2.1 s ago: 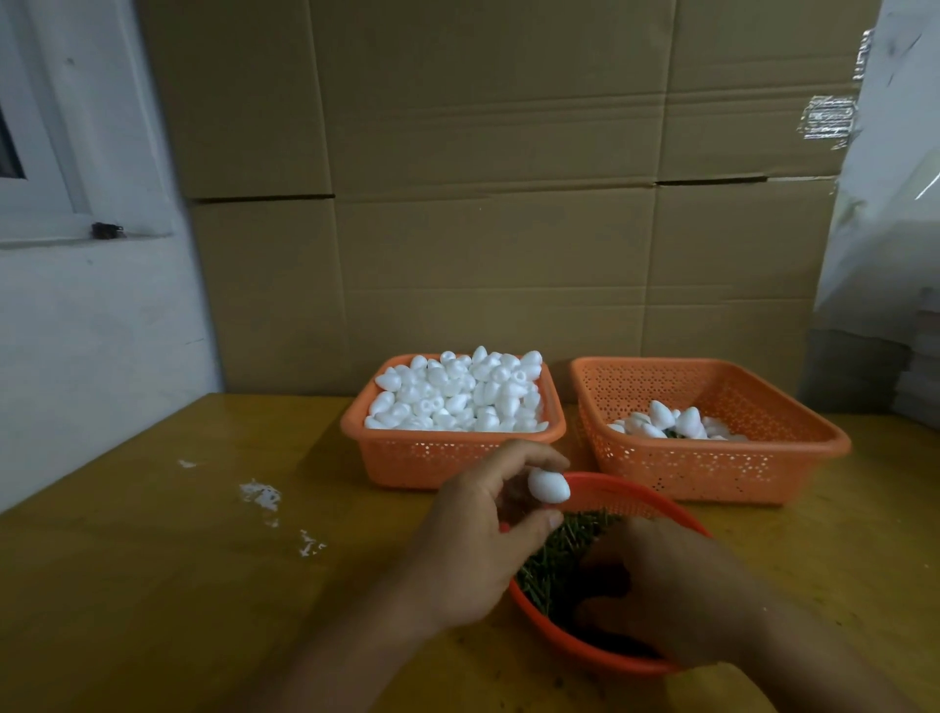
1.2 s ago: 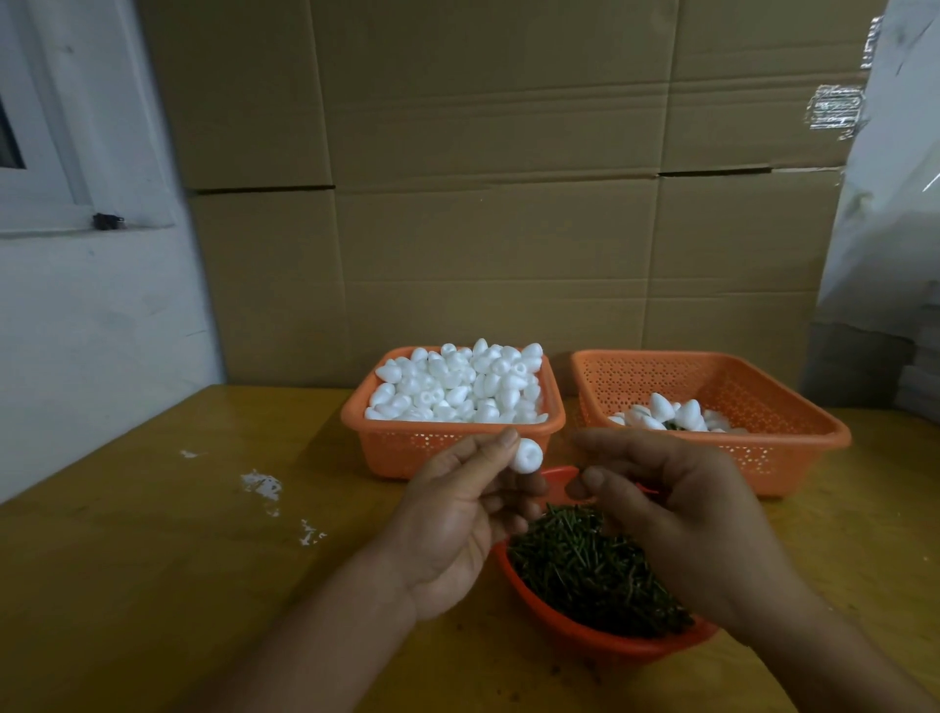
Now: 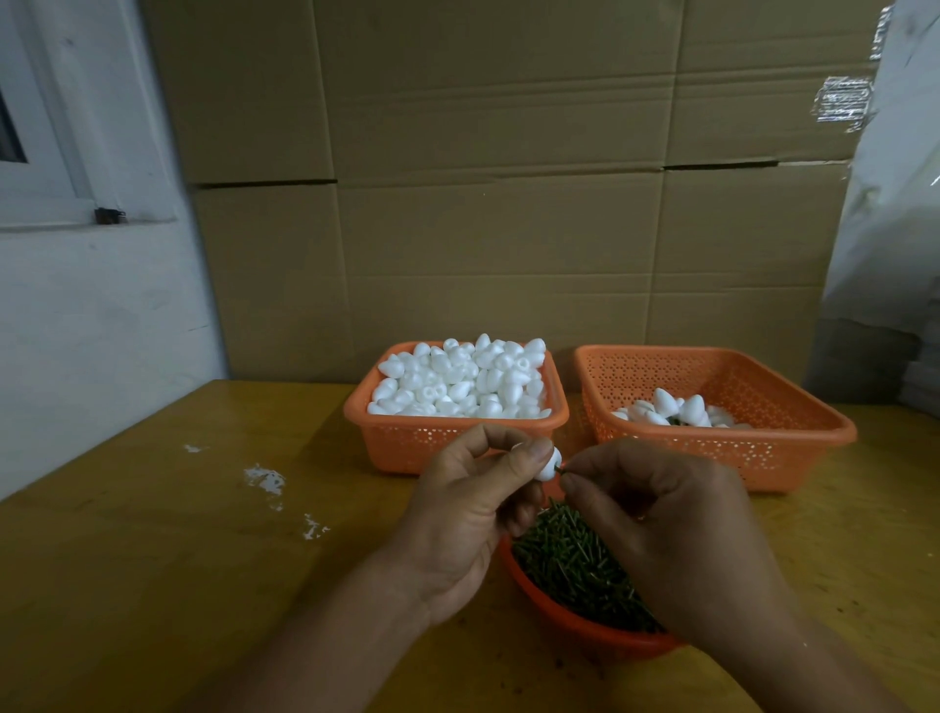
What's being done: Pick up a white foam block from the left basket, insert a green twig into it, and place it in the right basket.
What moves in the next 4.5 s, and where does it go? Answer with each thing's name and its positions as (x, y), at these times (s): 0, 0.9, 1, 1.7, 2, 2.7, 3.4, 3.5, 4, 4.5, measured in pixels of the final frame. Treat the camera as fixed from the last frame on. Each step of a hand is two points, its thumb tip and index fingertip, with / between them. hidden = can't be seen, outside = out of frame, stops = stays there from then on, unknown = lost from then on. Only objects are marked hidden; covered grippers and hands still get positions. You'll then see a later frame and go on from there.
white egg-shaped foam block: (546, 462) (546, 445) (546, 445) (540, 449) (545, 445) (685, 364) (679, 389) stops
short green twig: (560, 469) hidden hidden hidden hidden hidden hidden hidden hidden (684, 411)
left hand: (556, 459)/(546, 456) (550, 446)/(565, 448) (549, 443)/(566, 449) (554, 449)/(565, 465) (558, 446)/(571, 475) (587, 496)/(595, 466) (590, 502)/(603, 477) (591, 504)/(601, 480) (557, 475)/(532, 491) (481, 391)/(473, 391)
right hand: (566, 489)/(556, 485) (558, 475)/(559, 494) (556, 477)/(553, 497) (546, 486)/(546, 500) (555, 483)/(547, 485) (690, 378)/(691, 394) (677, 388)/(717, 413) (685, 389)/(722, 410) (673, 400)/(655, 395) (627, 452)/(612, 453)

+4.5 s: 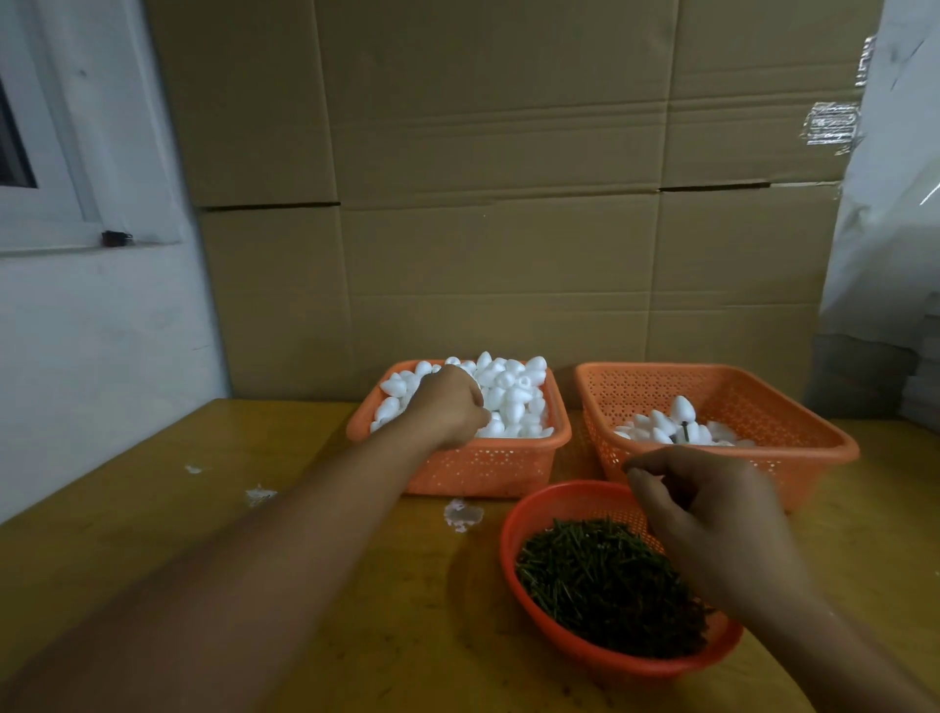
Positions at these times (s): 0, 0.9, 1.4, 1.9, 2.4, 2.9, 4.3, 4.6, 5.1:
white egg-shaped foam block: hidden (517, 392) (548, 450) (561, 476) (572, 482) (559, 476) (545, 472) (548, 477) (557, 481)
left hand: (484, 410)/(475, 410) (516, 407)/(517, 388) (552, 466)/(565, 433) (556, 474)/(590, 435) (588, 506)/(594, 473) (554, 474)/(577, 453) (539, 442)/(564, 478) (547, 448)/(563, 482) (561, 471)/(566, 478)
right hand: (630, 472)/(615, 474) (624, 482)/(609, 483) (607, 508)/(594, 495) (569, 589)/(582, 574) (595, 600)/(594, 601) (583, 562)/(610, 575) (590, 496)/(576, 478) (584, 495)/(572, 485) (572, 504)/(576, 504)

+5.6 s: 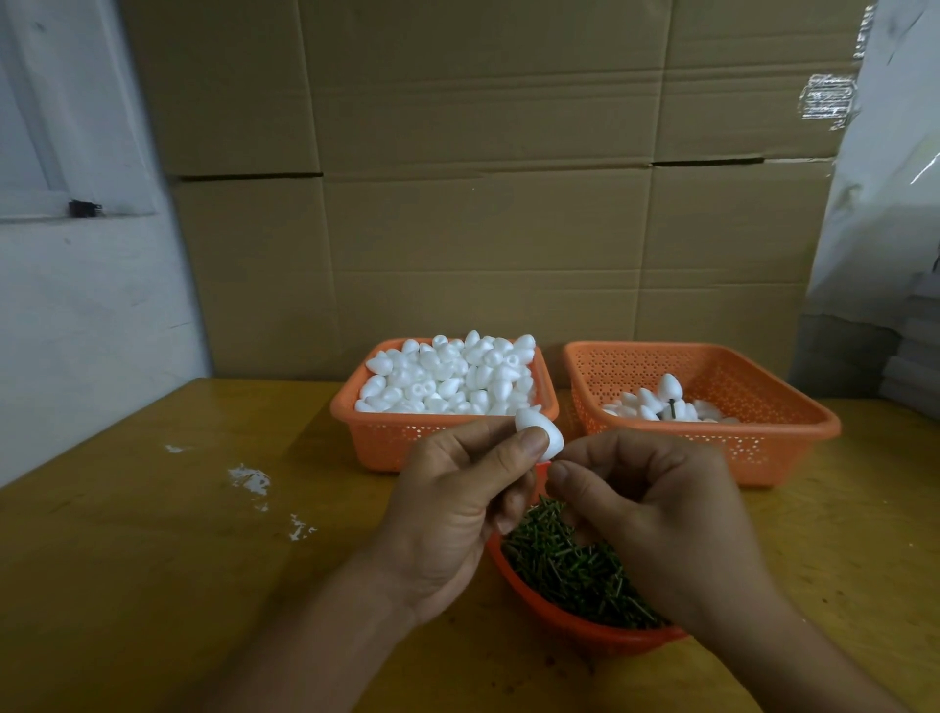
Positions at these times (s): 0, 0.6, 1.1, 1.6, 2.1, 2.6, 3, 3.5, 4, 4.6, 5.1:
white egg-shaped foam block: (540, 434) (538, 440) (534, 443) (587, 393) (666, 349) (665, 393) hidden hidden hidden hidden hidden
white egg-shaped foam block: hidden hidden hidden hidden hidden hidden hidden hidden hidden (434, 360) (480, 416)
left hand: (545, 446)/(561, 447) (557, 446)/(561, 469) (555, 450)/(561, 475) (575, 473)/(579, 435) (586, 494)/(585, 506) (591, 496)/(587, 509) (587, 500)/(570, 514) (421, 358)/(429, 347) (396, 379)/(405, 368) (438, 366)/(434, 360) (481, 428)/(486, 404)
right hand: (555, 472)/(551, 481) (542, 475)/(541, 502) (538, 476)/(530, 505) (590, 429)/(580, 442) (672, 370)/(668, 384) (658, 405)/(695, 411) (663, 393)/(654, 414) (622, 447)/(609, 448) (613, 461)/(598, 460) (609, 463)/(592, 460) (599, 467)/(584, 459)

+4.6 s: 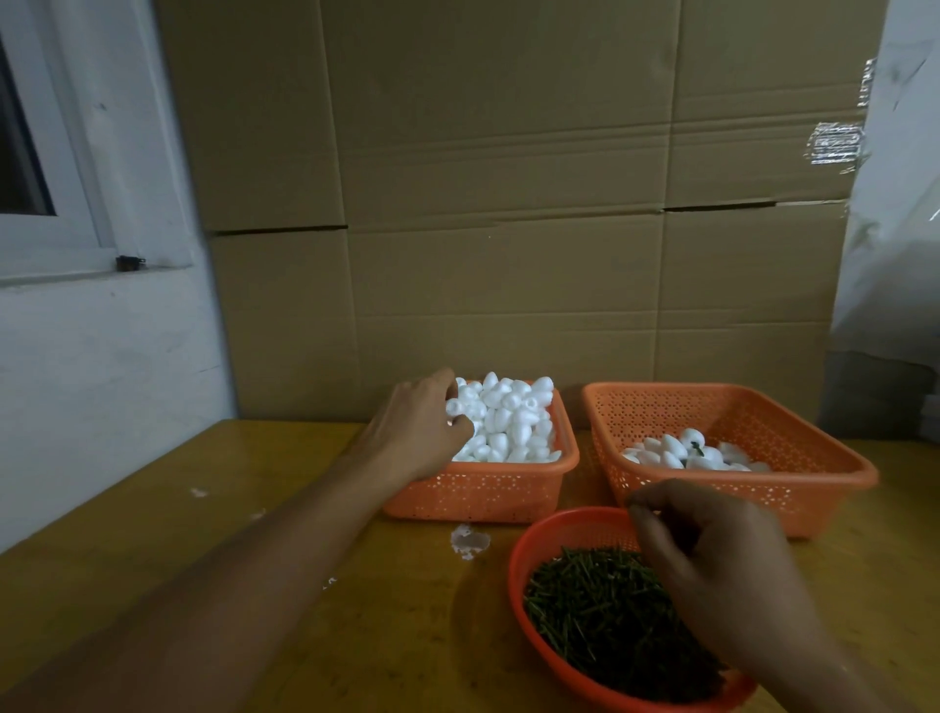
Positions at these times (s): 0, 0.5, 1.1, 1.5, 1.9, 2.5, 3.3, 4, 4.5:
white egg-shaped foam block: (454, 407) (500, 467) (562, 535) (578, 535) (544, 514) (528, 509) (532, 514) (540, 525) (550, 503)
short green twig: hidden hidden hidden hidden hidden (587, 527) (552, 514) (556, 530) hidden
left hand: (457, 413)/(453, 406) (502, 480)/(507, 456) (573, 533)/(593, 503) (603, 563)/(604, 526) (546, 502)/(565, 487) (529, 480)/(550, 508) (531, 483)/(560, 515) (547, 502)/(548, 524) (566, 528)/(564, 502)
right hand: (633, 518)/(615, 514) (623, 522)/(607, 513) (585, 600)/(616, 625) (589, 612)/(613, 628) (609, 575)/(637, 619) (607, 514)/(596, 520) (581, 525)/(572, 508) (559, 543)/(550, 524) (562, 540)/(561, 542)

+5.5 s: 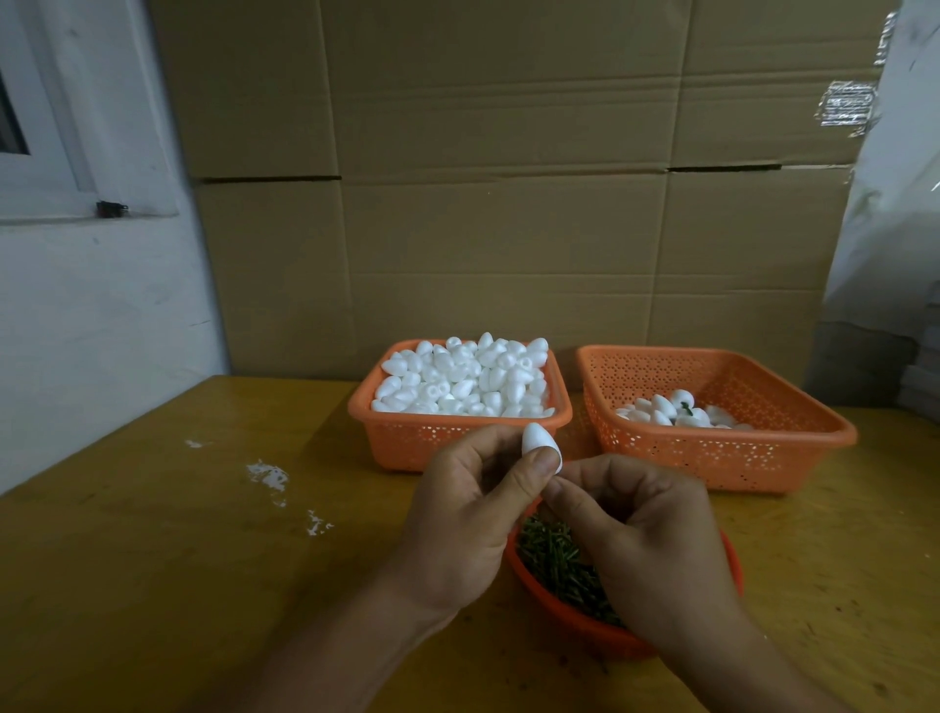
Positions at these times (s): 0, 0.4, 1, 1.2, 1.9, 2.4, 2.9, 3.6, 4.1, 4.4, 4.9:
white egg-shaped foam block: (540, 445) (544, 442) (608, 400) (638, 378) (684, 372) (677, 401) hidden hidden hidden hidden hidden
left hand: (550, 455)/(562, 461) (555, 449)/(571, 463) (564, 472)/(568, 454) (572, 482)/(575, 480) (593, 518)/(587, 494) (589, 520)/(586, 495) (568, 499)/(554, 514) (429, 380)/(425, 370) (434, 385)/(441, 370) (448, 376)/(445, 375) (480, 383)/(480, 369)
right hand: (545, 478)/(532, 478) (555, 482)/(537, 487) (612, 432)/(604, 450) (644, 403)/(634, 419) (697, 385)/(708, 405) (705, 403)/(728, 408) (671, 418)/(639, 402) (621, 460)/(602, 443) (619, 464)/(599, 449) (614, 466)/(596, 449) (610, 468)/(593, 454)

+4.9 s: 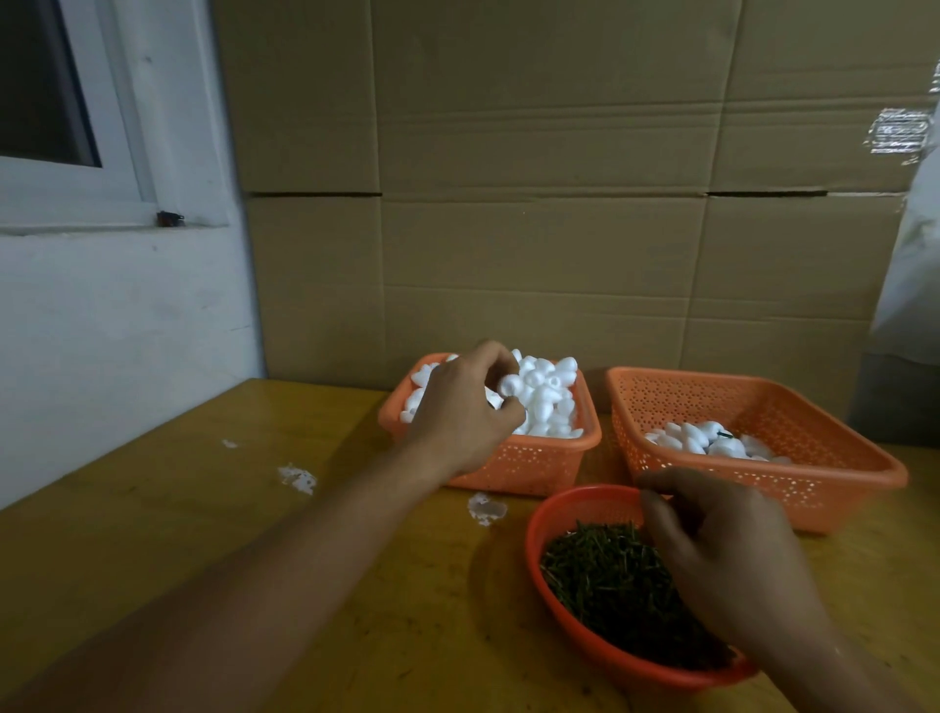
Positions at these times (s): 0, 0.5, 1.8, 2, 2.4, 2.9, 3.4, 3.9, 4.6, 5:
white egg-shaped foam block: (511, 387) (548, 443) (565, 477) (566, 481) (556, 480) (555, 480) (557, 481) (562, 488) (573, 495) (576, 473)
left hand: (510, 400)/(511, 386) (551, 446)/(564, 414) (557, 467)/(590, 448) (562, 466)/(583, 485) (557, 453)/(572, 494) (556, 454)/(574, 490) (557, 453)/(577, 491) (561, 454)/(586, 500) (580, 474)/(585, 502) (588, 484)/(594, 487)
right hand: (640, 494)/(623, 478) (640, 497)/(620, 482) (628, 590)/(601, 577) (632, 583)/(600, 565) (641, 567)/(610, 550) (618, 510)/(622, 522) (629, 493)/(629, 452) (608, 501)/(597, 477) (592, 518)/(582, 509) (584, 513)/(585, 517)

